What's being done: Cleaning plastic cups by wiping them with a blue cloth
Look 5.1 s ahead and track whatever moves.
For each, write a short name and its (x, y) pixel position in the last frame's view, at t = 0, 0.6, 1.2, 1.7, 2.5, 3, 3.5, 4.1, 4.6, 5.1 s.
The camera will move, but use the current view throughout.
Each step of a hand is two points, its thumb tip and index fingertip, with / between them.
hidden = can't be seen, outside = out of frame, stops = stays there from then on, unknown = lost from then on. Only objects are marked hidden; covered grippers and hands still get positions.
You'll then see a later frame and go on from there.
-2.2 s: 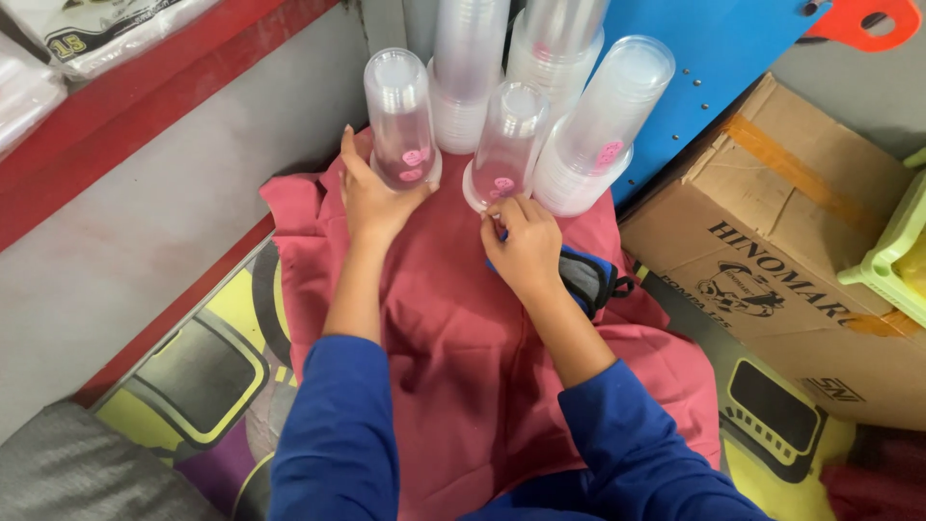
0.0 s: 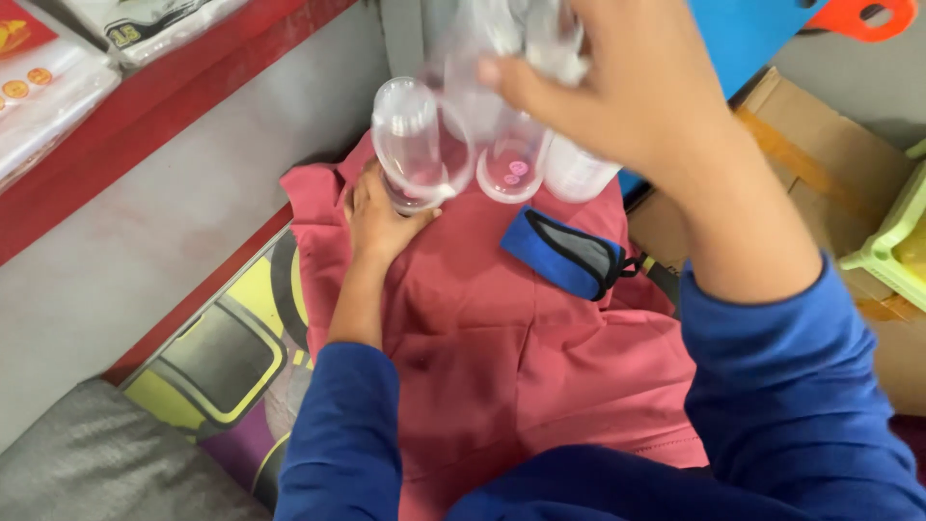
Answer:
clear plastic cup with pink sticker: hidden (491, 236) (456, 217) (461, 206) (473, 223) (469, 221) (466, 220) (468, 226) (470, 217) (464, 212)
blue cloth with black trim: (564, 253) (564, 253) (553, 254) (568, 235) (525, 204) (519, 199) (513, 200) (512, 191) stops
left hand: (441, 216)/(380, 159) (431, 188)/(358, 127) (455, 229)/(440, 188) (443, 209)/(458, 176) (471, 234)/(449, 177) (474, 235)/(452, 180) (465, 232)/(455, 200) (458, 243)/(451, 189) (473, 247)/(470, 189) (473, 238)/(442, 184)

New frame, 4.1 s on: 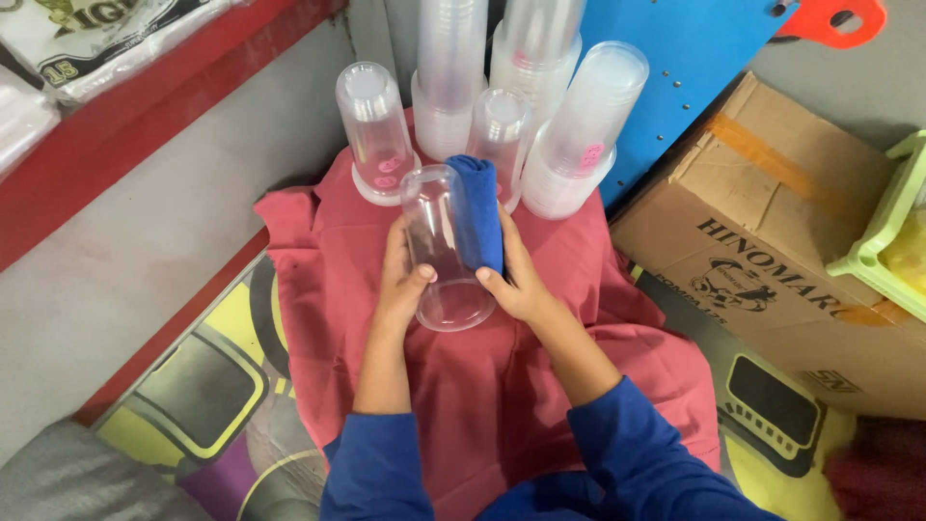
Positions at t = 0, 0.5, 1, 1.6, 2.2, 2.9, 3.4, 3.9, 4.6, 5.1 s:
clear plastic cup with pink sticker: (443, 246) (443, 238) (439, 232) (440, 240) (434, 230) (434, 227) (437, 239) (434, 235) (430, 232) (436, 243)
left hand: (428, 269)/(422, 210) (443, 273)/(441, 210) (446, 260)/(412, 205) (471, 288)/(428, 208) (453, 263)/(418, 220) (444, 261)/(408, 208) (461, 279)/(423, 210) (434, 263)/(420, 214) (447, 266)/(418, 202) (460, 277)/(419, 205)
right hand: (473, 268)/(492, 197) (478, 273)/(498, 209) (474, 272)/(499, 205) (477, 264)/(496, 203) (467, 271)/(491, 211) (472, 276)/(487, 217) (476, 265)/(489, 208) (476, 268)/(496, 213) (466, 279)/(486, 228) (480, 274)/(494, 224)

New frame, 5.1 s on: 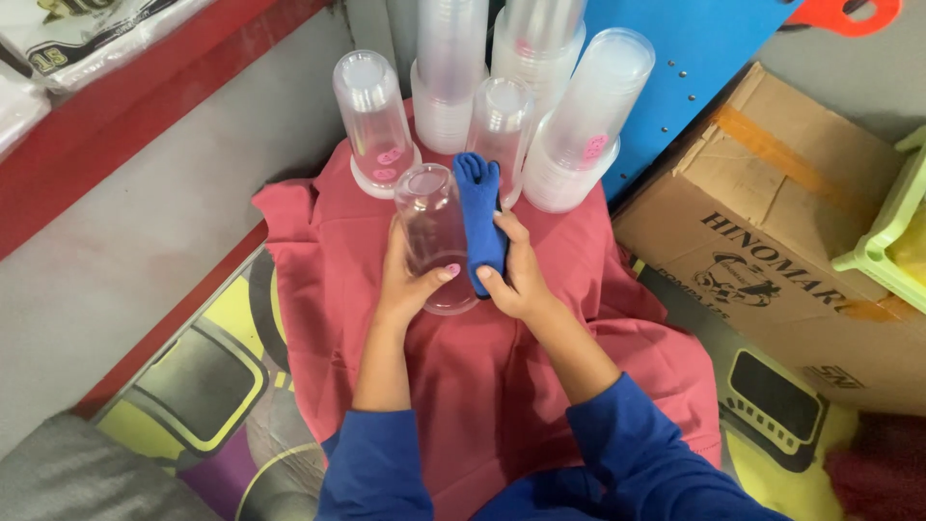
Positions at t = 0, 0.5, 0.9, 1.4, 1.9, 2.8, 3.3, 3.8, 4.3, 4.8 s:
left hand: (460, 272)/(418, 198) (434, 268)/(415, 206) (450, 269)/(413, 206) (425, 260)/(420, 205) (434, 251)/(411, 204) (436, 258)/(405, 203) (457, 268)/(423, 208) (429, 258)/(413, 205) (451, 263)/(405, 202) (439, 259)/(416, 212)
right hand: (480, 269)/(494, 218) (488, 263)/(507, 226) (491, 275)/(504, 218) (486, 265)/(507, 215) (479, 270)/(502, 221) (479, 264)/(507, 204) (478, 264)/(498, 200) (482, 258)/(498, 199) (474, 267)/(500, 202) (485, 251)/(507, 192)

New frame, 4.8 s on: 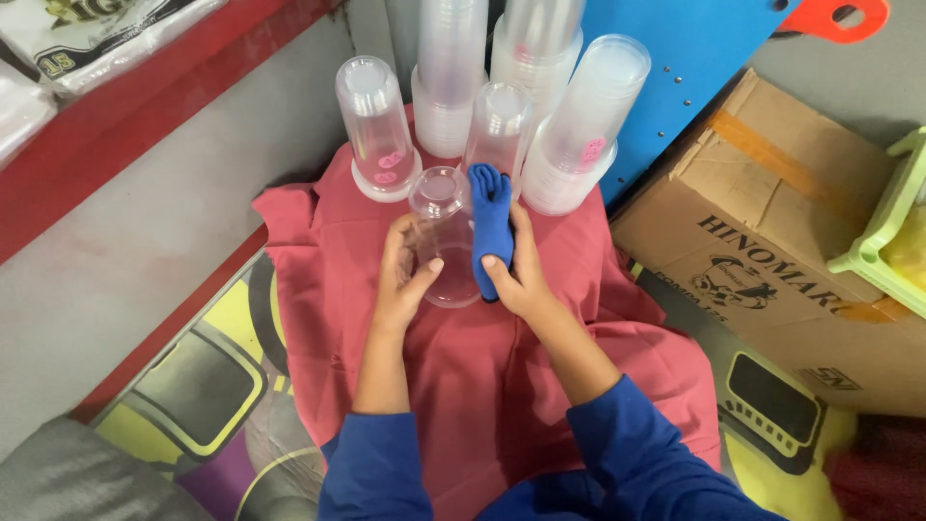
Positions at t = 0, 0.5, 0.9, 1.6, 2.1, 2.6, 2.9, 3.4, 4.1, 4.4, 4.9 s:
blue cloth with black trim: (492, 227) (487, 229) (488, 227) (496, 227) (492, 227) (473, 202) (458, 200) (464, 189) (491, 219) stops
left hand: (439, 261)/(416, 215) (448, 261)/(408, 206) (442, 263)/(422, 206) (437, 257)/(417, 207) (470, 262)/(422, 202) (475, 265)/(432, 202) (475, 266)/(433, 205) (477, 264)/(433, 203) (482, 273)/(437, 198) (472, 271)/(431, 202) (439, 261)/(426, 220)
right hand: (485, 253)/(506, 195) (480, 259)/(501, 197) (483, 255)/(501, 195) (501, 247)/(512, 196) (487, 255)/(513, 196) (468, 241)/(470, 169) (438, 211)/(423, 181) (451, 182)/(442, 153) (505, 217)/(501, 175) (500, 223)/(505, 172) (490, 227)/(495, 175)

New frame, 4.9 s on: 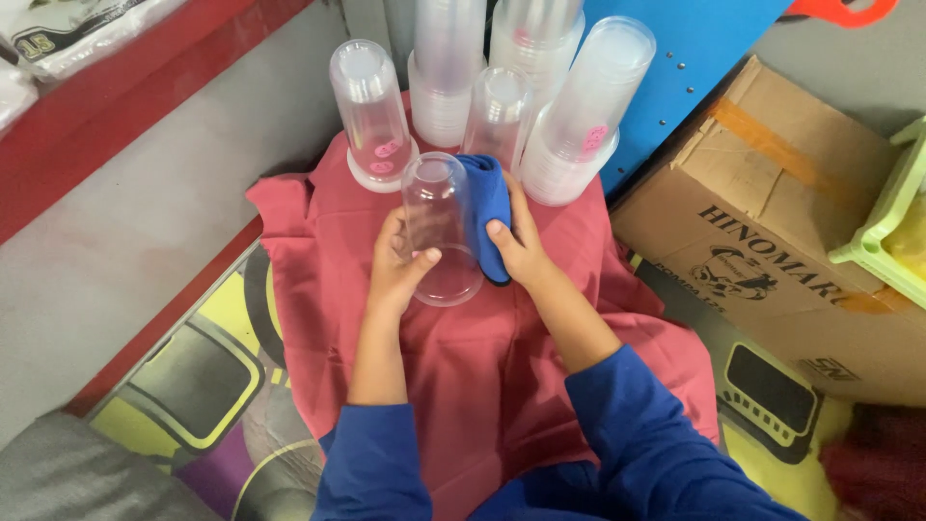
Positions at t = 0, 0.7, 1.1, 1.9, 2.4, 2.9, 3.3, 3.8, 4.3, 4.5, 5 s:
clear plastic cup with pink sticker: (440, 227) (442, 222) (448, 217) (448, 210) (450, 209) (447, 210) (444, 213) (443, 224) (444, 214) stops
left hand: (438, 253)/(424, 211) (420, 227)/(410, 210) (408, 230)/(426, 213) (442, 244)/(414, 203) (425, 232)/(412, 195) (461, 255)/(428, 198) (447, 251)/(414, 193) (463, 260)/(429, 204) (435, 244)/(423, 202) (466, 263)/(426, 196) (447, 250)/(411, 192)
right hand: (489, 219)/(495, 165) (471, 235)/(505, 160) (476, 231)/(521, 159) (507, 214)/(517, 159) (504, 213)/(521, 155) (504, 212)/(515, 155) (504, 214)/(512, 160) (500, 220)/(504, 165) (498, 212)/(505, 165) (500, 208)/(502, 162) (495, 214)/(503, 162)

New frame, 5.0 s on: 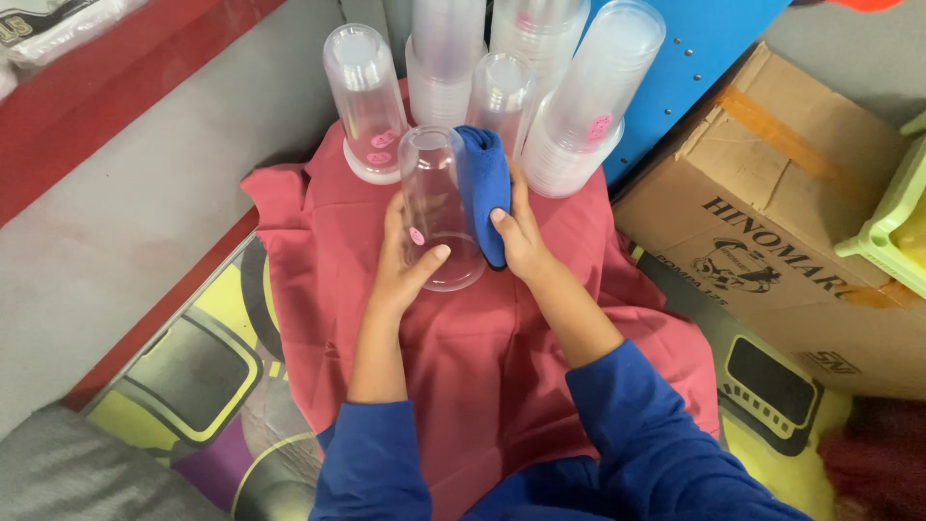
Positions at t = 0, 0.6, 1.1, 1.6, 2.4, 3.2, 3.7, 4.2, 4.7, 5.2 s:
left hand: (446, 243)/(409, 183) (445, 242)/(410, 192) (457, 250)/(412, 185) (455, 258)/(420, 199) (464, 261)/(424, 193) (468, 268)/(429, 194) (458, 267)/(415, 200) (465, 266)/(431, 192) (468, 268)/(413, 203) (444, 254)/(415, 195)

